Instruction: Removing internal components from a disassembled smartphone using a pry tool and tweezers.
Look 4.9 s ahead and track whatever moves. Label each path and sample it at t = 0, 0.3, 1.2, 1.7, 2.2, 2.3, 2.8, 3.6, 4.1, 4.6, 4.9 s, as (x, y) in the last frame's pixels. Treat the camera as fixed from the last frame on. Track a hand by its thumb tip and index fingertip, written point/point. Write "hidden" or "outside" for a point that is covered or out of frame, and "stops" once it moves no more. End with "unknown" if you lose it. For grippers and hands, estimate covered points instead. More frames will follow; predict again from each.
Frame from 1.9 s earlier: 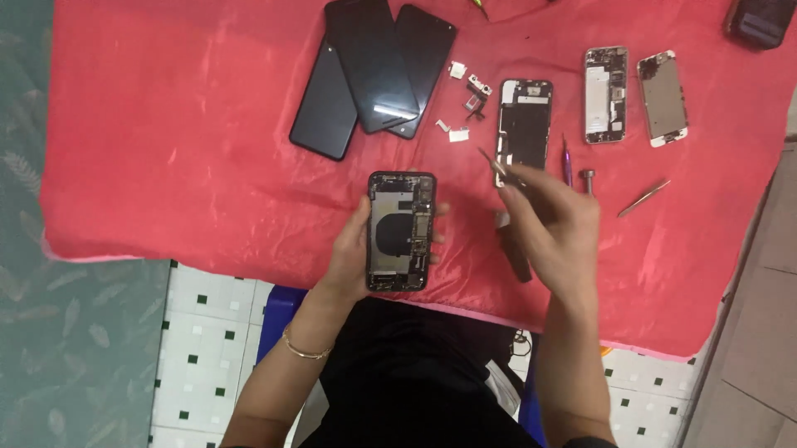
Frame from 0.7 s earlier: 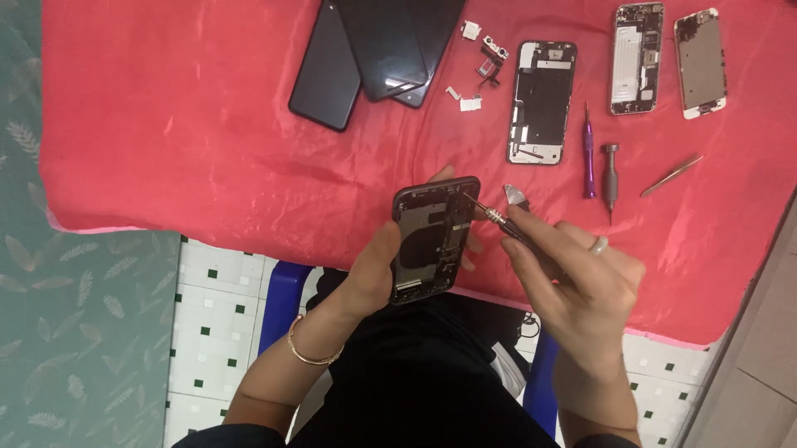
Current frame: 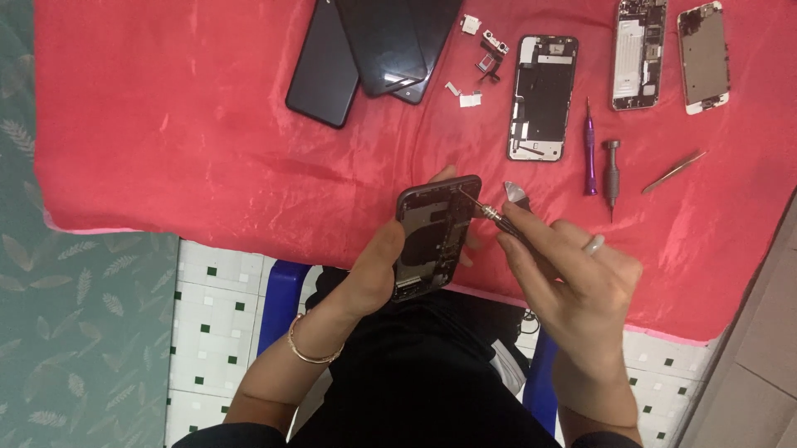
left hand: (395, 222)/(453, 173) (415, 239)/(454, 181) (416, 243)/(453, 183) (412, 235)/(447, 180) (411, 231)/(449, 182) (412, 232)/(450, 183) stops
right hand: (503, 233)/(512, 207) (504, 236)/(511, 213) (496, 230)/(503, 215) (488, 223)/(490, 210) (488, 227)/(495, 217) (493, 226)/(502, 215) (496, 227)/(504, 213) (499, 225)/(504, 212) (499, 226)/(502, 212) (495, 227)/(499, 214) (496, 226)/(495, 211)

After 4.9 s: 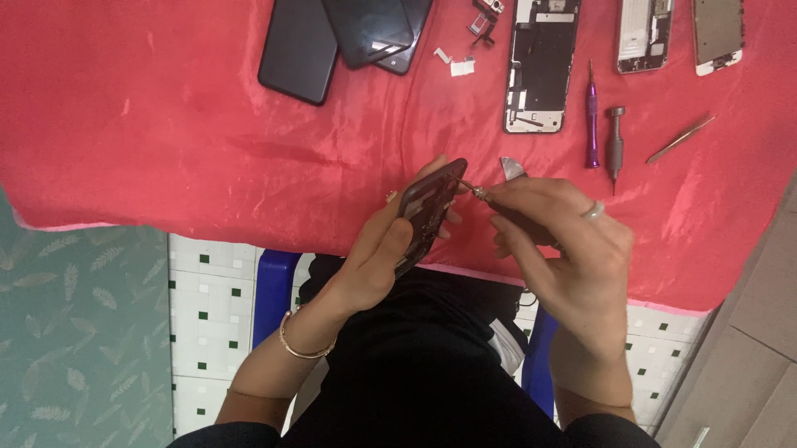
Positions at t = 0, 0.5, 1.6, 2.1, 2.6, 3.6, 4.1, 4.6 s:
open black phone chassis: (428, 213) (424, 211) (425, 209) (425, 210) (426, 209) (425, 189) (411, 204) (411, 204)
black screwdriver with silver collar: (506, 209) (513, 205) (513, 198) (513, 200) (513, 198) (572, 153) (581, 147) (613, 133)
left hand: (408, 222)/(442, 161) (417, 212)/(446, 159) (417, 200)/(446, 152) (412, 201)/(442, 155) (411, 200)/(443, 153) (456, 136)/(454, 106) (545, 99)/(555, 87) (564, 51)/(565, 47)
right hand: (495, 213)/(493, 197) (500, 211)/(503, 190) (502, 202)/(499, 182) (501, 199)/(497, 185) (499, 195)/(496, 183) (559, 152)/(571, 131) (568, 138)/(581, 119) (600, 119)/(614, 104)

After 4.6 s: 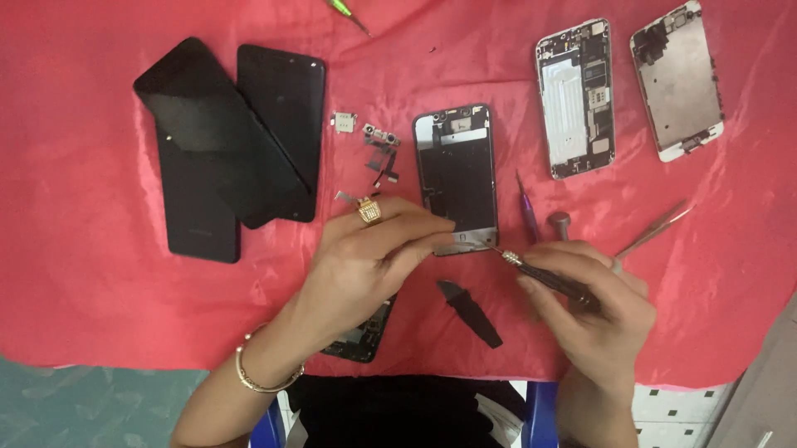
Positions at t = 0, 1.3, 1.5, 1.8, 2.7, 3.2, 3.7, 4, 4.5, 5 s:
black screwdriver with silver collar: (543, 275) (499, 290) (492, 279) (504, 279) stops
left hand: (443, 238)/(447, 228) (440, 158)/(442, 143) (417, 175)/(420, 160) (383, 205)/(387, 190) (302, 226)/(302, 218) (301, 226)/(304, 219) (299, 226)/(301, 216) (299, 224)/(301, 215) (306, 232)/(307, 227) (334, 253)/(335, 239)
right hand: (517, 276)/(531, 260) (488, 268)/(499, 258) (490, 266)/(496, 255) (510, 237)/(509, 229) (484, 165)/(479, 159) (485, 167)/(485, 177) (482, 160)/(475, 164) (494, 155)/(483, 157) (519, 164)/(514, 168) (540, 218)/(553, 203)

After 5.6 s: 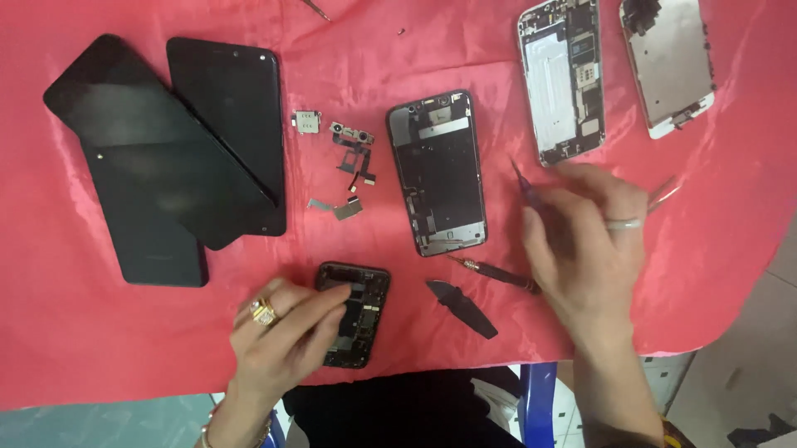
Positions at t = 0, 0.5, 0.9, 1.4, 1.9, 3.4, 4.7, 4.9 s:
purple screwdriver: (528, 192) (528, 184) (517, 183) (513, 179) (509, 182) (525, 192) (528, 221) (526, 221)
left hand: (337, 301)/(339, 288) (309, 319)/(312, 305) (294, 328)/(294, 317) (294, 334)/(298, 318) (296, 323)/(303, 315) (307, 313)/(309, 301) (475, 190)/(479, 180) (478, 192)/(480, 184)
right hand: (530, 201)/(540, 192) (530, 181)/(534, 169) (532, 173)/(530, 168) (526, 170)/(527, 165) (521, 171)/(521, 166) (536, 186)/(531, 174) (539, 215)/(530, 203) (538, 213)/(527, 205)

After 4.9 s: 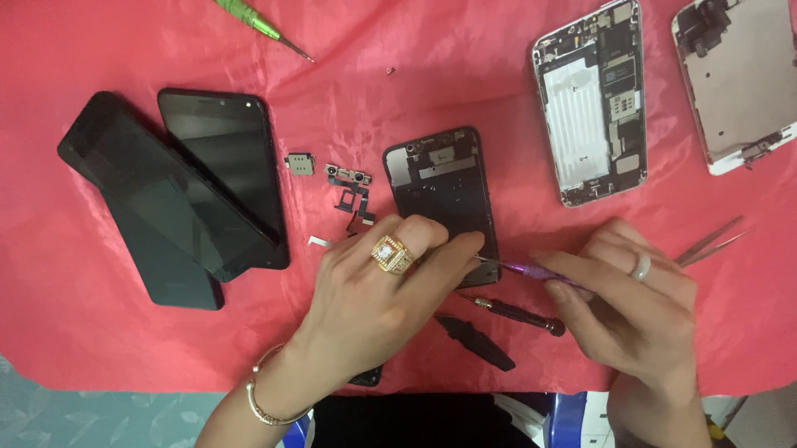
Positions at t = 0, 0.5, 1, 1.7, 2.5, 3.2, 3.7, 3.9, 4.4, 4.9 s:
black screwdriver with silver collar: (514, 312) (514, 312) (514, 312) (514, 312) (514, 312) (514, 312) (502, 313) (489, 318) stops
purple screwdriver: (538, 271) (530, 272) (555, 257) (553, 252) (567, 244) (580, 237) stops
black pry tool with curved metal blade: (477, 342) (477, 342) (477, 342) (477, 342) (477, 342) (477, 342) (477, 342) (464, 350) (499, 264) (489, 250)
left hand: (474, 249)/(475, 242) (433, 232)/(451, 252) (408, 213)/(447, 229) (412, 198)/(424, 212) (402, 205)/(420, 217) (372, 276)/(366, 261) (331, 321)/(328, 312) (335, 328)/(330, 316) (341, 296)/(338, 288) (330, 283)/(328, 273)
right hand: (548, 270)/(537, 257) (538, 272)/(534, 259) (562, 258)/(562, 238) (561, 249)/(557, 237) (577, 241)/(571, 225) (499, 323)/(520, 309) (462, 362)/(481, 340) (463, 369)/(472, 348) (484, 283)/(511, 261) (474, 264)/(498, 239)

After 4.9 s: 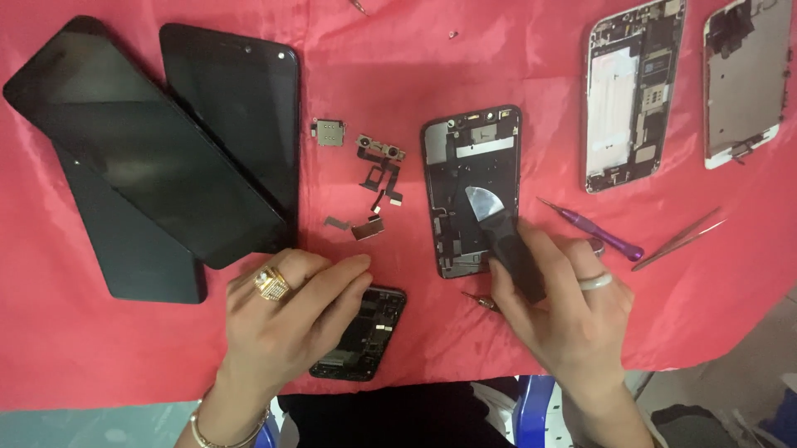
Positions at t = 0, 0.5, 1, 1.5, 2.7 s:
black pry tool with curved metal blade: (506, 240) (510, 249) (534, 238) stops
left hand: (363, 273)/(361, 262) (355, 276)/(353, 266) (350, 290)/(346, 275) (344, 290)/(339, 277) (341, 289)/(335, 277)
right hand: (499, 254)/(528, 229) (506, 262)/(536, 239) (524, 251)/(554, 221) (527, 248)/(556, 220) (528, 249)/(550, 217)

